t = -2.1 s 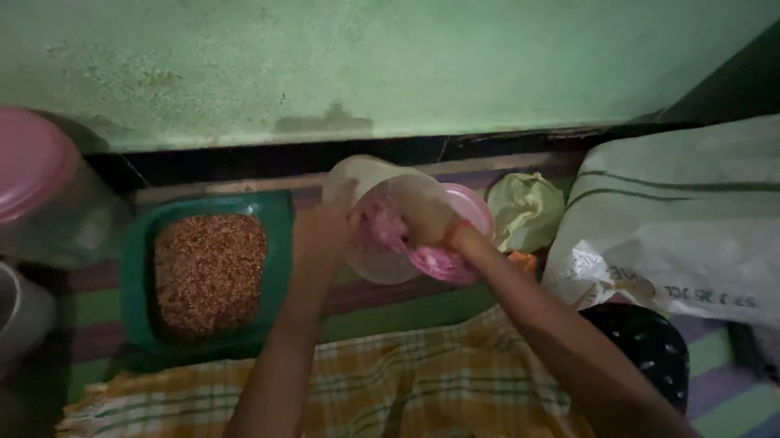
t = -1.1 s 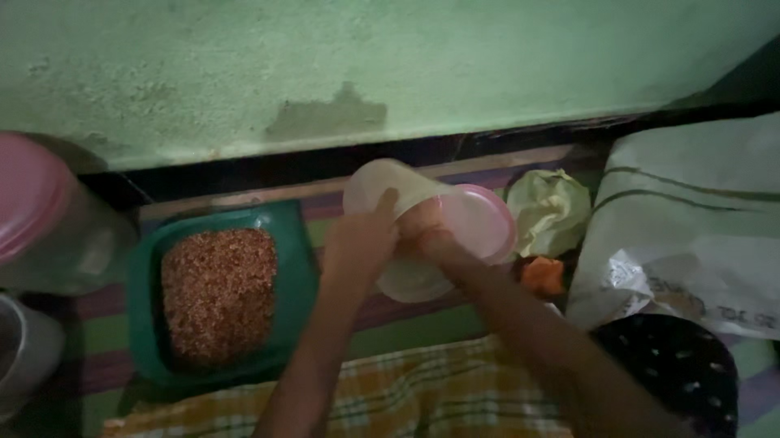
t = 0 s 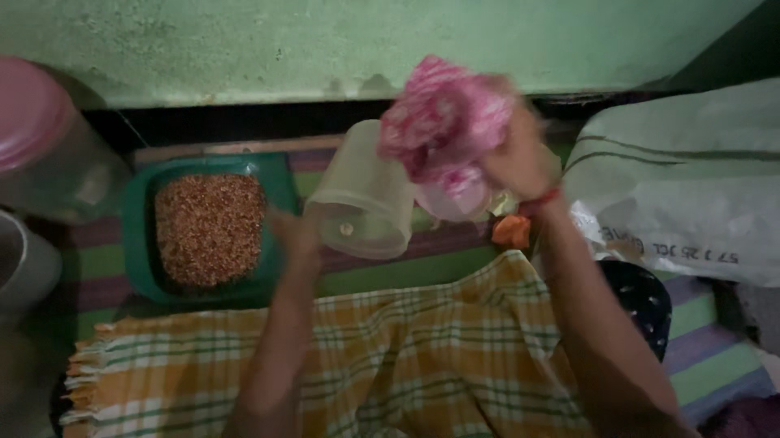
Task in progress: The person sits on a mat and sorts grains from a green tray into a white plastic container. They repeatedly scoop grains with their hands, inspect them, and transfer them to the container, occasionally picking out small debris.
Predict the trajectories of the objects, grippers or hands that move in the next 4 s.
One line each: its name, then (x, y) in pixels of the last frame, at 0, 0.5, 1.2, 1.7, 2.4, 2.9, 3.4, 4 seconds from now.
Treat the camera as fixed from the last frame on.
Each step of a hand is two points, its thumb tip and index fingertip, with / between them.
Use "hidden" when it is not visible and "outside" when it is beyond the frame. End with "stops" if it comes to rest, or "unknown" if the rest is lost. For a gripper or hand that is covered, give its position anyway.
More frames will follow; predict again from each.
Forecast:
translucent white plastic container: (363, 195) (347, 187) (360, 182) (358, 169) (350, 176) (347, 169) (367, 159) (345, 122)
pink patterned cloth: (441, 124) (379, 173) (390, 167) (372, 180) (387, 169) (422, 175) (452, 185) (485, 257)
left hand: (319, 199)/(272, 200) (335, 197)/(345, 191) (380, 214)/(382, 205) (332, 174)/(347, 169) (343, 181)/(351, 204) (270, 174)/(305, 171) (322, 173)/(334, 186) (389, 198)/(372, 189)
right hand: (461, 139)/(473, 81) (358, 195)/(352, 162) (374, 166)/(365, 145) (365, 186)/(351, 164) (370, 172)/(355, 151) (431, 119)/(421, 101) (437, 116)/(421, 105) (482, 223)/(465, 215)

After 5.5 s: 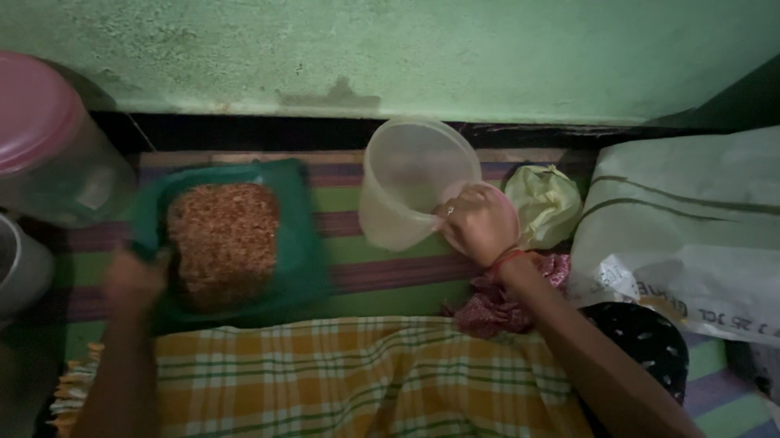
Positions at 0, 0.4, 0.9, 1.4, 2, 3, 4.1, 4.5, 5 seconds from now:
green tray of grains: (229, 245) (282, 256) (292, 251) (301, 247) (287, 253) (295, 263) stops
left hand: (171, 251)/(135, 245) (235, 266)/(204, 260) (242, 238)/(202, 242) (215, 193)/(220, 192) (229, 215)/(215, 216) (243, 238)/(226, 219) (118, 202)/(161, 195) (109, 207)/(160, 193) (131, 200)/(174, 192)
right hand: (439, 228)/(439, 218) (446, 212)/(443, 200) (335, 259)/(338, 220) (274, 237)/(285, 211) (331, 285)/(326, 288) (309, 271)/(297, 251) (316, 221)/(309, 201) (266, 292)/(245, 265) (335, 283)/(316, 287)

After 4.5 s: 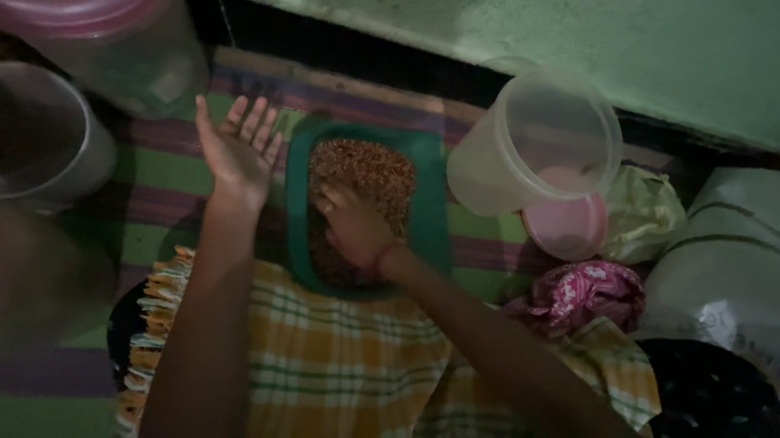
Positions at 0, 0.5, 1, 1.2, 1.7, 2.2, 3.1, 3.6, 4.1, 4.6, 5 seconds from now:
translucent white plastic container: (534, 142) (534, 142) (534, 142) (534, 142) (534, 142) (534, 142) (534, 142) (530, 145) (542, 186) stops
left hand: (200, 101)/(245, 98) (227, 98)/(263, 100) (290, 108)/(302, 110) (308, 113)/(313, 113) (354, 162)/(346, 155) (368, 199)/(360, 190) (312, 163)/(320, 173) (307, 163)/(318, 173) (309, 161)/(308, 165) (312, 158)/(304, 146) (308, 154)/(300, 148)
right hand: (333, 231)/(317, 199) (407, 240)/(386, 240) (381, 200)/(398, 181) (362, 212)/(367, 199) (384, 185)/(381, 198) (394, 186)/(386, 193) (529, 92)/(534, 114) (491, 172)/(509, 178) (464, 184)/(481, 149) (345, 188)/(362, 157) (389, 213)/(400, 186)

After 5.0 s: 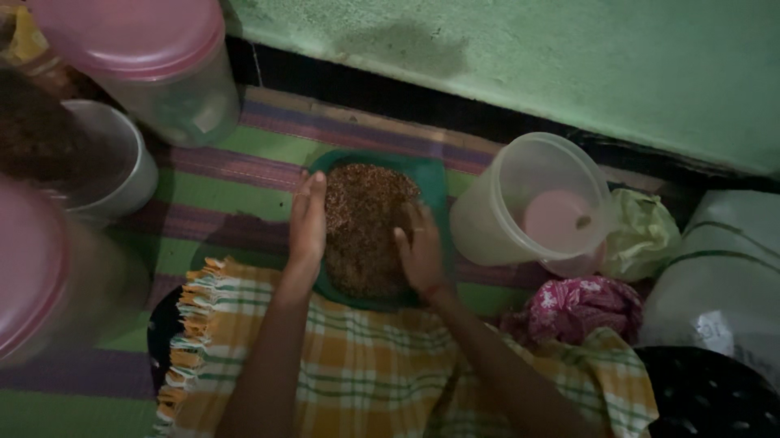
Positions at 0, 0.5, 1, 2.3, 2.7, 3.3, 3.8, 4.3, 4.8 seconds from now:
left hand: (319, 176)/(311, 171) (320, 177)/(317, 172) (320, 176)/(319, 174) (315, 177)/(318, 177) (303, 179)/(310, 180) (303, 177)/(312, 180) stops
right hand: (393, 228)/(404, 204) (339, 219)/(347, 211) (371, 175)/(368, 203) (435, 174)/(438, 149) (370, 190)/(390, 167) (326, 232)/(335, 231) (376, 195)/(373, 206) (379, 223)/(362, 182) (412, 181)/(364, 175)

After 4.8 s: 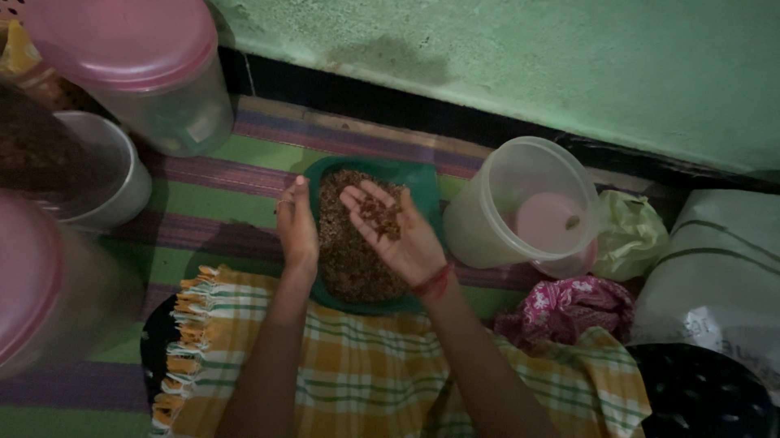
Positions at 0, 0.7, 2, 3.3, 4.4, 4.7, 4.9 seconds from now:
right hand: (408, 187)/(361, 181) (430, 185)/(376, 177) (436, 230)/(426, 218) (397, 226)/(383, 219) (386, 257)/(371, 257) (372, 259)/(359, 245) (393, 237)/(388, 230)

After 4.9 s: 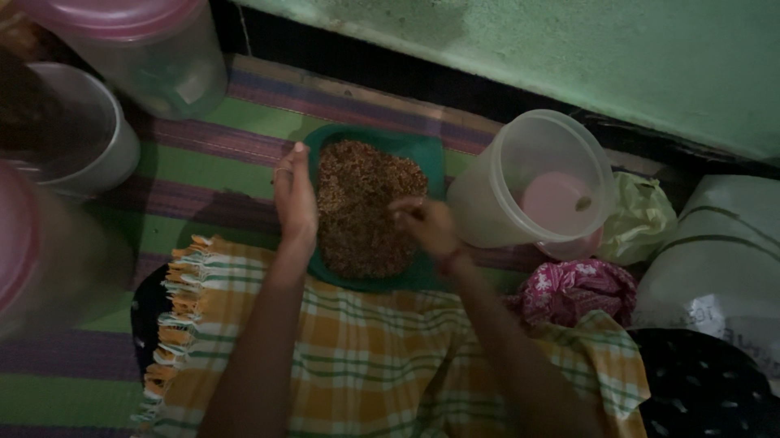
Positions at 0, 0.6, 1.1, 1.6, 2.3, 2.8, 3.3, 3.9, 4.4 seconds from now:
left hand: (297, 147)/(302, 150) (299, 145)/(303, 148) (322, 150)/(320, 146) (323, 169)/(375, 170) (383, 199)/(377, 187) (372, 187)/(369, 177) (337, 153)/(328, 144) (302, 136)/(319, 142) (297, 137)/(318, 143)
right hand: (398, 215)/(393, 207) (362, 228)/(364, 213) (370, 209)/(364, 206) (388, 199)/(370, 205) (402, 194)/(385, 198) (388, 181)/(378, 189) (392, 158)/(380, 165) (359, 218)/(349, 199) (403, 190)/(399, 165)

